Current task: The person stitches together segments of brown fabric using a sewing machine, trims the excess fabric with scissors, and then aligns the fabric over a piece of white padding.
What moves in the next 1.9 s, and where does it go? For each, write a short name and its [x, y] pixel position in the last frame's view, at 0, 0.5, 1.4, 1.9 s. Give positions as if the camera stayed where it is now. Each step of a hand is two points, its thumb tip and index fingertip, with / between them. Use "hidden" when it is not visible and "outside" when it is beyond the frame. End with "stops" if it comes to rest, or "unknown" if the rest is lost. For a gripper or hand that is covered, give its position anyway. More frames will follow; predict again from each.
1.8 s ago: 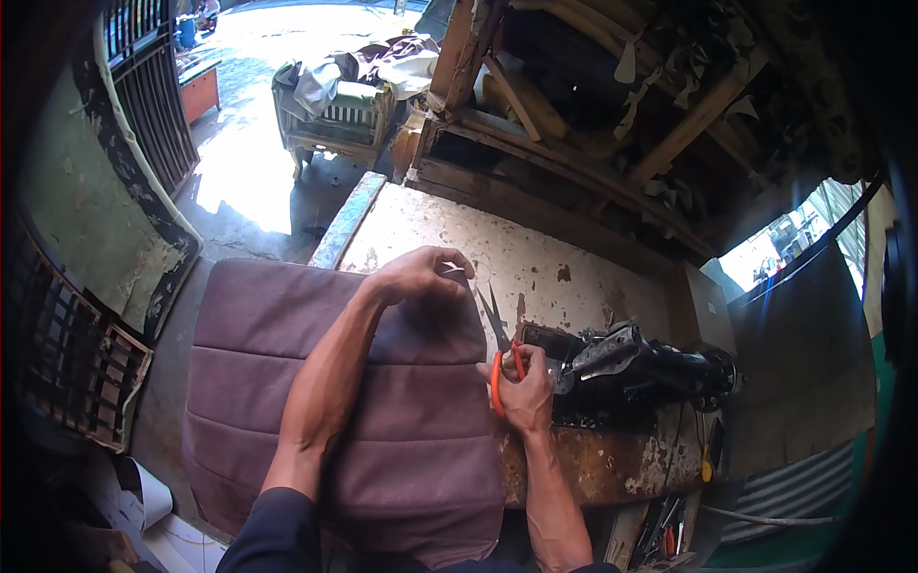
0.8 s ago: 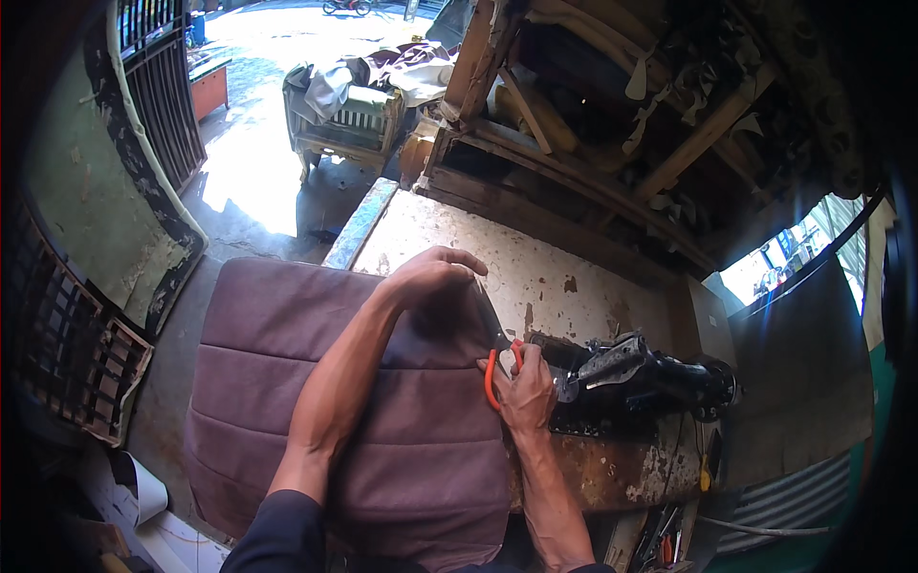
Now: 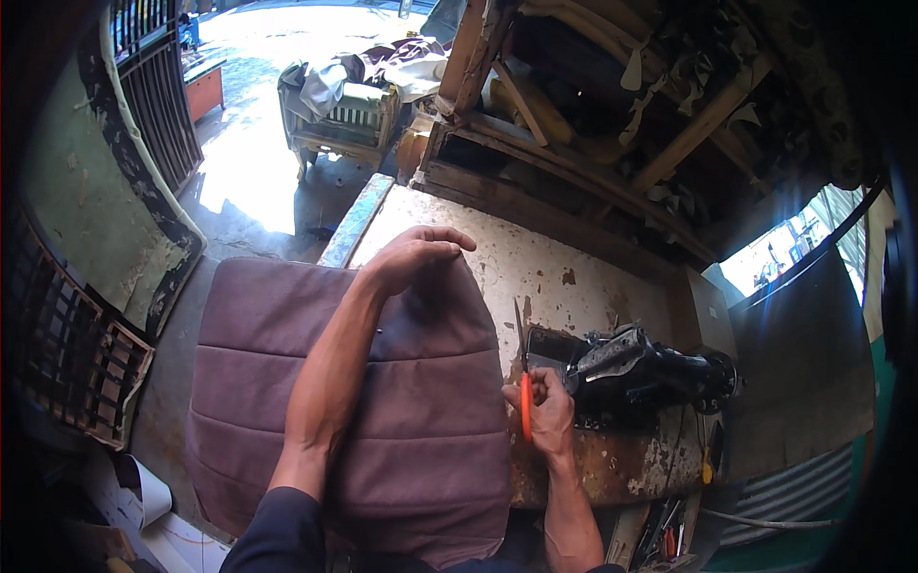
orange-handled scissors: [524, 368] [492, 314] [543, 328] [507, 382]
left hand: [454, 252]/[469, 249] [463, 256]/[478, 253] [487, 316]/[486, 308] [482, 317]/[479, 307]
right hand: [500, 389]/[526, 380] [483, 333]/[509, 323] [521, 337]/[526, 340] [523, 371]/[490, 399]

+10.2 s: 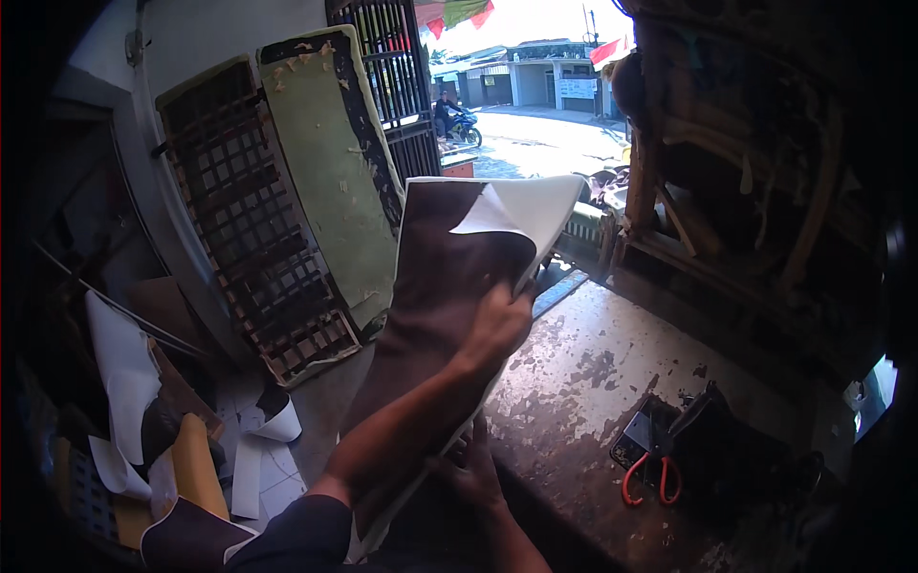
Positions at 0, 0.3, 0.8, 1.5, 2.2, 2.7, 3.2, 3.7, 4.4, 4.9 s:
brown fabric sheet with white padding: [430, 344] [509, 372] [534, 401] [538, 407] [541, 388] [563, 389] [566, 384] [617, 412] [566, 409] [556, 425]
left hand: [530, 290]/[517, 286] [636, 331]/[616, 316] [560, 361]/[557, 340] [427, 352]/[423, 357] [452, 385]/[443, 374] [453, 383]/[442, 379] [452, 373]/[442, 371] [538, 398]/[543, 367] [550, 459]/[561, 428] [663, 405]/[666, 385]
right hand: [427, 463]/[481, 402] [516, 444]/[549, 424] [628, 486]/[670, 469] [549, 532]/[557, 541] [613, 508]/[632, 506] [619, 502]/[619, 515] [620, 503]/[620, 516] [562, 493]/[599, 472] [586, 541]/[601, 538] [538, 548]/[543, 549]

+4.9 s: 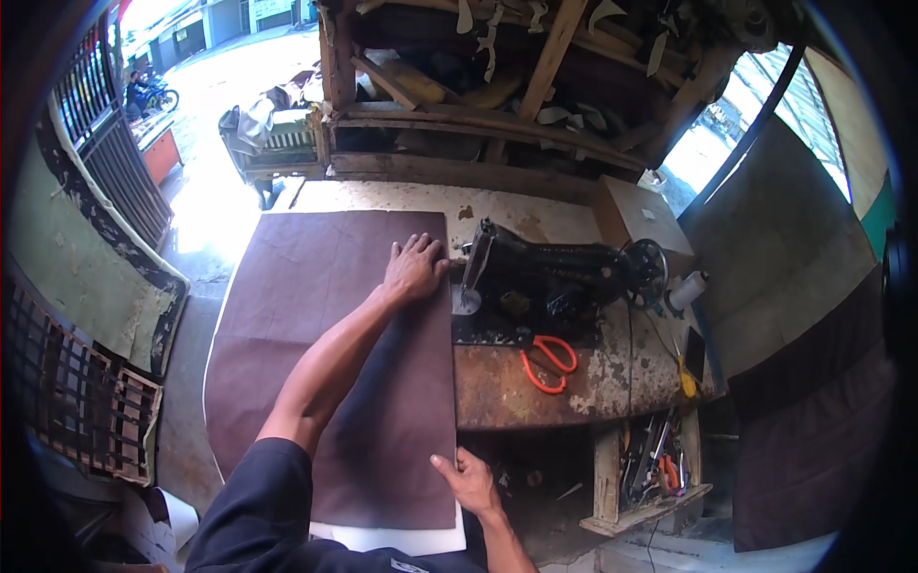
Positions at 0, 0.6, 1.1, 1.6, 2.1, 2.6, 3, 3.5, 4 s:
brown fabric sheet with white padding: [341, 358] [329, 380] [338, 384] [347, 389] [348, 376] [353, 374] [345, 378] [341, 380] [332, 382]
left hand: [443, 263]/[434, 242] [440, 322]/[443, 290] unknown
right hand: [433, 460]/[438, 456] [436, 522]/[427, 508] [511, 356]/[519, 334] [493, 313]/[493, 303] [500, 233]/[478, 224] [493, 285]/[494, 280] [671, 206]/[672, 213] [676, 255]/[662, 254] [643, 252]/[647, 250]

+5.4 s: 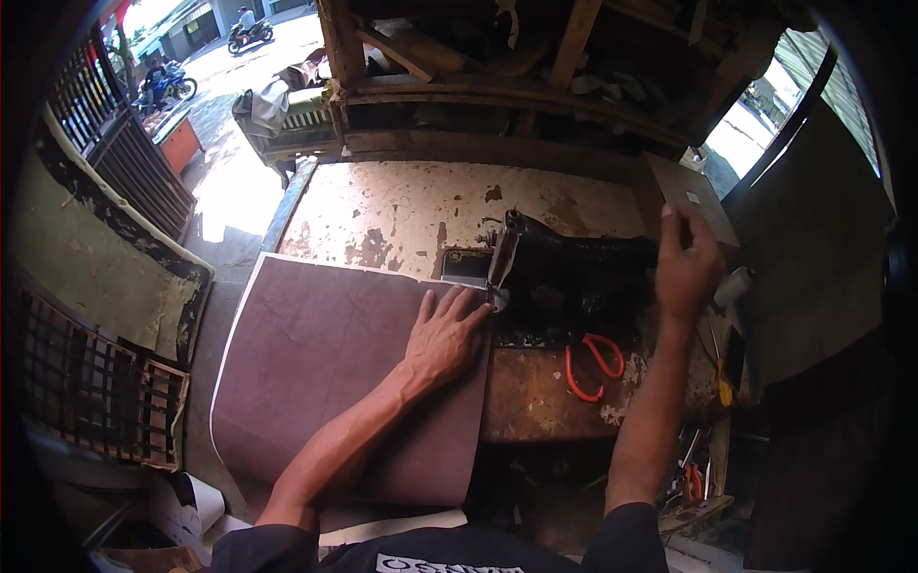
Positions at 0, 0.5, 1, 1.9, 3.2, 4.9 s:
brown fabric sheet with white padding: [351, 378] [359, 376] [363, 374] [375, 353] [391, 327] [397, 296]
left hand: [478, 336]/[492, 305] [480, 339]/[491, 306] [476, 348]/[489, 312] [402, 364]/[391, 322] [414, 286]/[406, 254] [481, 357]/[481, 311]
right hand: [663, 216]/[667, 216] [719, 257]/[713, 261] [498, 446]/[474, 414] [494, 421]/[477, 394] [483, 397]/[494, 374] [482, 400]/[492, 376]

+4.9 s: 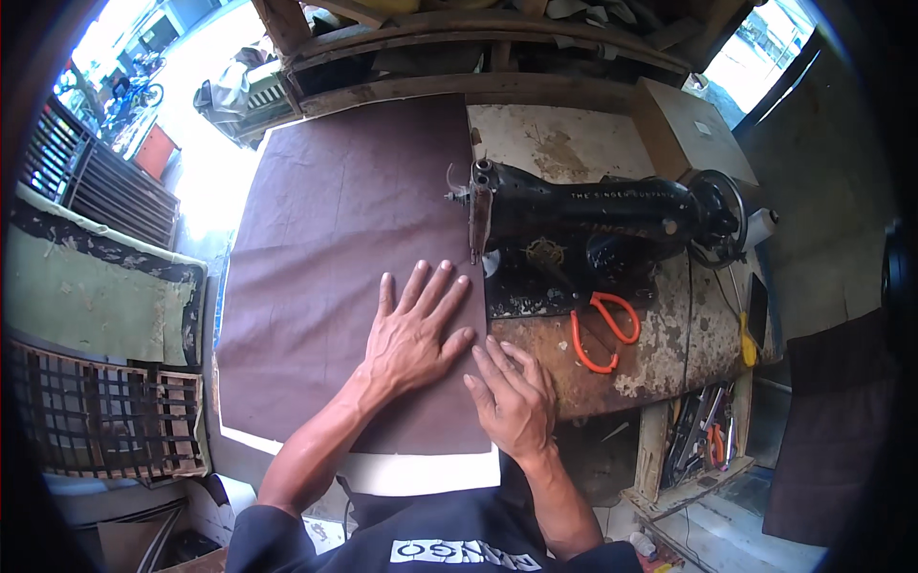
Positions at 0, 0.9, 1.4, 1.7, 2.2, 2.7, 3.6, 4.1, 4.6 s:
brown fabric sheet with white padding: [359, 279] [357, 247] [350, 223] [350, 208] [347, 190] [345, 173] [338, 165] [345, 174] [339, 358]

